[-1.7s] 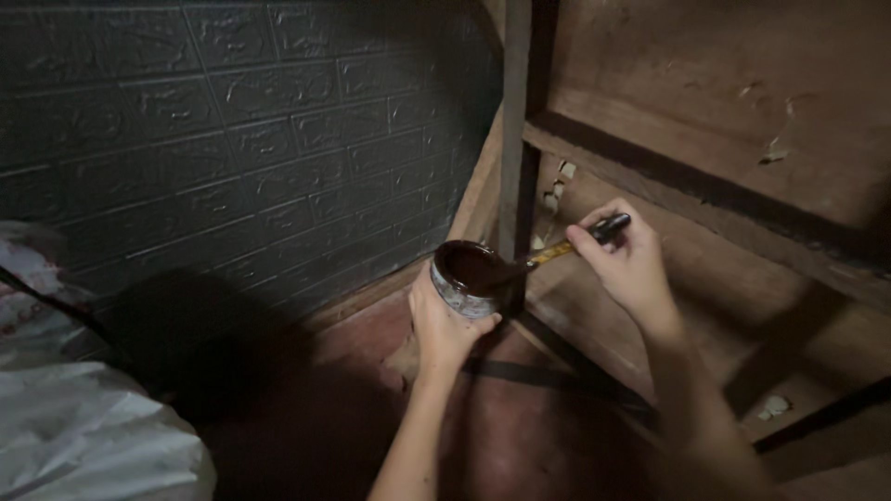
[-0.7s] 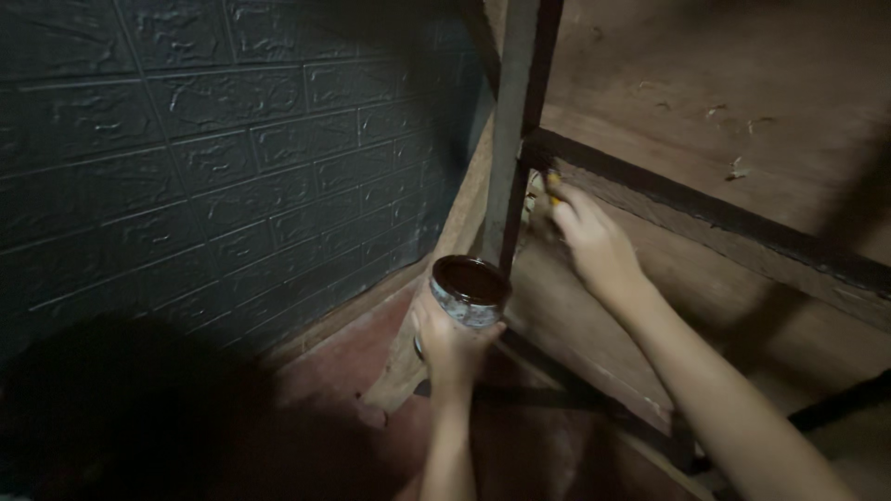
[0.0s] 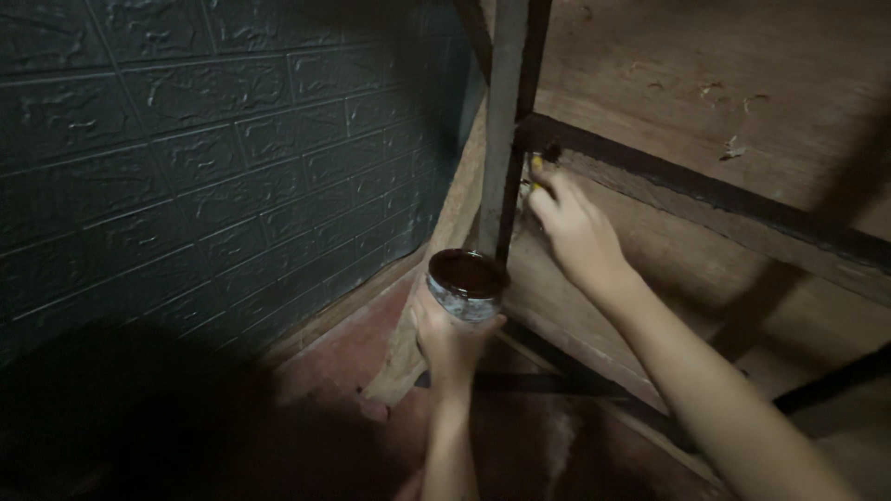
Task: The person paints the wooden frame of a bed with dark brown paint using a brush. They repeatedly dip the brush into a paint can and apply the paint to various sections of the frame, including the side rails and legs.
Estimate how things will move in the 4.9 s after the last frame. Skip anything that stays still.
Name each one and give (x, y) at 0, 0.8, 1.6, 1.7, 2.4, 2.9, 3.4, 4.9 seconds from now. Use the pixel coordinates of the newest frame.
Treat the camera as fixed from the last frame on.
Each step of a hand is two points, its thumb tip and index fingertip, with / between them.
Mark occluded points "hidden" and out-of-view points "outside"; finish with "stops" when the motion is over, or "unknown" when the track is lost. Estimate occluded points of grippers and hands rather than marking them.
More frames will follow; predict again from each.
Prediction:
open can of dark brown paint: (466, 289) (494, 306) (509, 316) (511, 316) (464, 312) (517, 292) (533, 307) (631, 369)
paintbrush with yellow and black handle: (539, 173) (652, 252) (615, 236) (646, 246) (563, 223) (777, 315) (622, 239) (668, 375)
left hand: (501, 319)/(439, 273) (535, 339)/(460, 282) (549, 355)/(510, 298) (551, 347)/(510, 297) (503, 339)/(438, 283) (553, 327)/(482, 262) (565, 345)/(498, 279) (653, 425)/(600, 325)
right hand: (547, 214)/(542, 195) (631, 288)/(634, 285) (605, 265)/(605, 255) (623, 289)/(625, 279) (557, 256)/(546, 241) (743, 364)/(750, 342) (607, 274)/(611, 264) (674, 371)/(678, 358)

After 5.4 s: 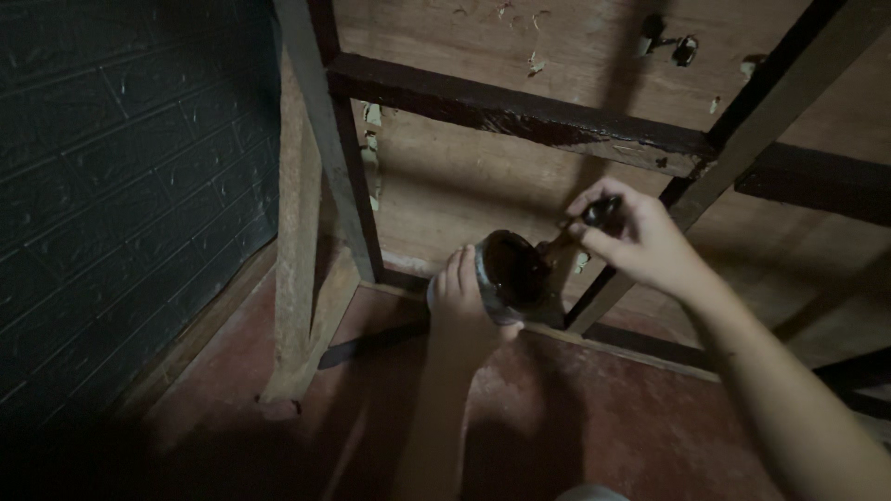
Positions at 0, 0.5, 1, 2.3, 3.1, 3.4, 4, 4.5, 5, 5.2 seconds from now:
open can of dark brown paint: (501, 280) (498, 278) (498, 276) (492, 264) (483, 262) (479, 262) (480, 267) (481, 268) (474, 266) (463, 266)
paintbrush with yellow and black handle: (571, 235) (588, 223) (574, 228) (652, 204) (650, 212) (761, 235) (728, 224) (679, 221) (654, 238) (613, 207)
left hand: (520, 316)/(467, 247) (518, 322)/(469, 244) (514, 316)/(467, 243) (524, 300)/(452, 242) (517, 301)/(445, 245) (517, 303)/(440, 249) (513, 306)/(439, 250) (514, 305)/(441, 247) (508, 303)/(429, 250) (498, 302)/(421, 248)
right hand: (574, 234)/(574, 217) (604, 213)/(611, 197) (590, 187)/(609, 200) (660, 235)/(670, 220) (641, 249)/(641, 243) (740, 264)/(742, 258) (718, 247)/(724, 248) (662, 253)/(664, 249) (626, 262)/(627, 259) (590, 231)/(589, 230)

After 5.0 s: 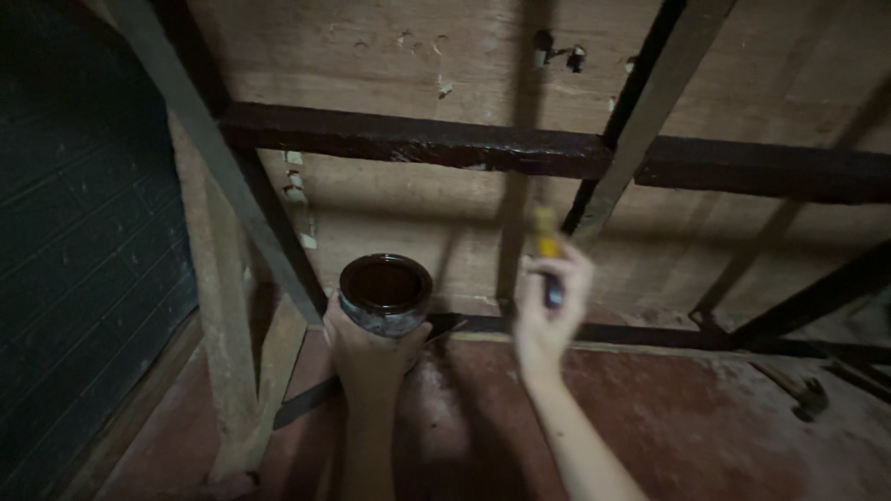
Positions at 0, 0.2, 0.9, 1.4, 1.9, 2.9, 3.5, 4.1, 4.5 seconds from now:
open can of dark brown paint: (384, 296) (373, 298) (334, 303) (326, 305) (315, 307) (315, 302) (375, 311) (535, 325) (522, 362)
paintbrush with yellow and black handle: (547, 239) (507, 215) (515, 221) (490, 211) (365, 213) (496, 220) (533, 218) (671, 260) (571, 327)
left hand: (426, 327)/(333, 289) (416, 328)/(324, 289) (380, 325)/(286, 298) (377, 322)/(278, 301) (356, 309)/(269, 300) (366, 318)/(272, 306) (418, 335)/(331, 299) (561, 373)/(497, 287) (563, 381)/(535, 325)
right hand: (527, 267)/(526, 265) (491, 241)/(489, 241) (492, 247)/(495, 243) (482, 235)/(485, 232) (367, 250)/(363, 249) (475, 252)/(477, 244) (539, 241)/(539, 234) (722, 256)/(728, 251) (587, 312)/(594, 298)

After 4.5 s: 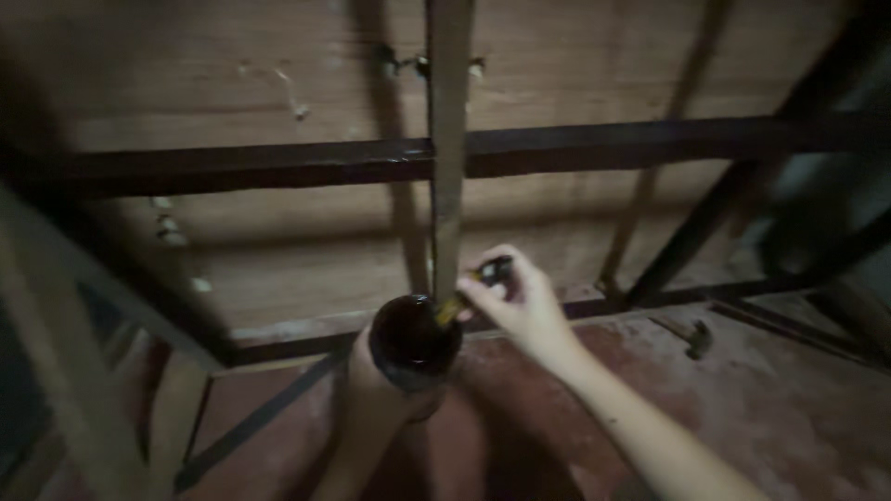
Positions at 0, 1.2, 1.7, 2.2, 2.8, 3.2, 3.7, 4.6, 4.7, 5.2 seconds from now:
open can of dark brown paint: (414, 347) (441, 353) (423, 352) (418, 352) (419, 357) (413, 355) (405, 347) (437, 247) (438, 247) (443, 251)
paintbrush with yellow and black handle: (457, 302) (459, 323) (473, 300) (475, 297) (487, 294) (462, 294) (463, 281) (530, 155) (525, 133) (539, 10)
left hand: (452, 355)/(423, 308) (474, 396)/(431, 316) (455, 385)/(416, 322) (444, 380)/(412, 322) (444, 386)/(396, 332) (444, 375)/(412, 327) (431, 348)/(402, 313) (472, 264)/(395, 216) (473, 264)/(393, 217) (475, 269)/(399, 224)
right hand: (467, 285)/(474, 270) (466, 321)/(466, 303) (481, 277)/(487, 271) (485, 272)/(491, 268) (496, 267)/(503, 263) (467, 272)/(494, 275) (474, 256)/(494, 268) (553, 159)/(573, 160) (541, 135)/(563, 136) (553, 42)/(554, 34)

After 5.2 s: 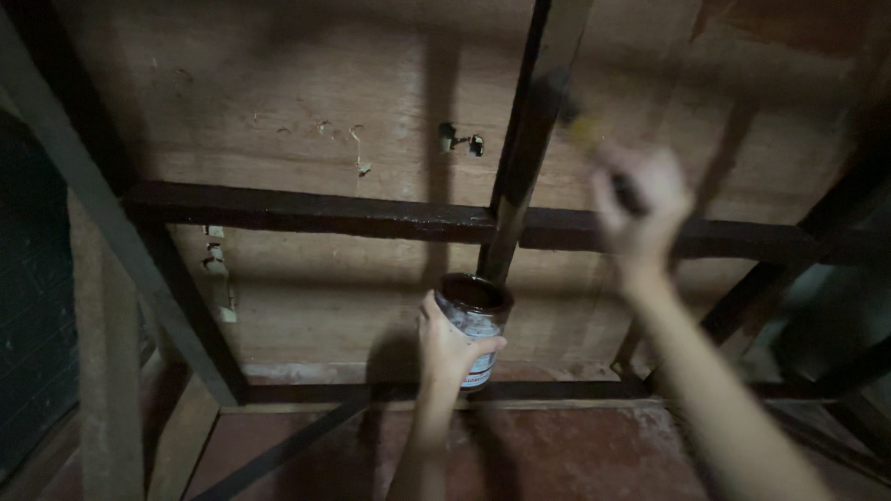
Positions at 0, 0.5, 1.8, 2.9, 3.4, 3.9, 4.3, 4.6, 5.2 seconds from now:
open can of dark brown paint: (471, 323) (459, 326) (473, 316) (510, 254) (540, 127) hidden hidden hidden hidden
paintbrush with yellow and black handle: (586, 136) (569, 227) (679, 38) (605, 171) outside hidden hidden hidden hidden
left hand: (501, 343)/(431, 292) (488, 341)/(425, 295) (503, 337)/(439, 277) (558, 296)/(490, 236) (636, 214)/(465, 81) unknown
right hand: (596, 161)/(598, 156) (571, 223)/(572, 223) (692, 54)/(691, 57) (613, 211)/(623, 196) outside unknown

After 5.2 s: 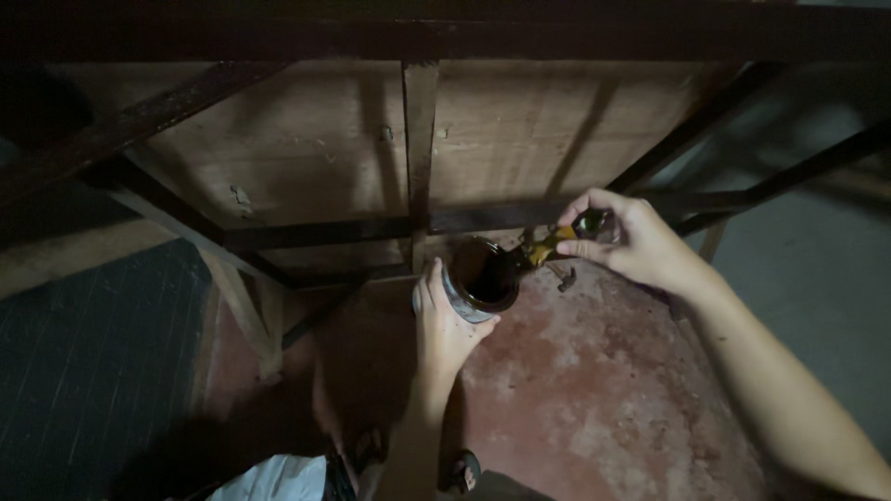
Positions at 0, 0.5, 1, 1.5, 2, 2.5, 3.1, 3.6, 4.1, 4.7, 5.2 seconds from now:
open can of dark brown paint: (477, 281) (477, 269) (472, 256) (443, 229) (415, 199) (392, 203) (379, 207) (369, 217) (358, 218) (349, 225) (348, 234)
paintbrush with yellow and black handle: (550, 246) (542, 234) (556, 208) (538, 238) (523, 204) (514, 152) (497, 118) (473, 192) (495, 170) (473, 192) (472, 234)
left hand: (496, 319)/(437, 259) (495, 309)/(437, 244) (489, 296)/(430, 230) (469, 267)/(399, 203) (443, 234)/(377, 175) (420, 239)/(357, 172) (406, 247)/(343, 179) (394, 254)/(334, 190) (385, 254)/(322, 192) (373, 261)/(311, 201) (372, 271)/(313, 211)
right hand: (559, 250)/(562, 225) (548, 212)/(581, 218) (581, 192)/(599, 195) (553, 251)/(566, 235) (534, 224)/(546, 222) (522, 171)/(533, 177) (501, 136)/(510, 138) (473, 212)/(482, 214) (493, 207)/(506, 206) (475, 208)/(483, 210) (474, 249)/(485, 248)

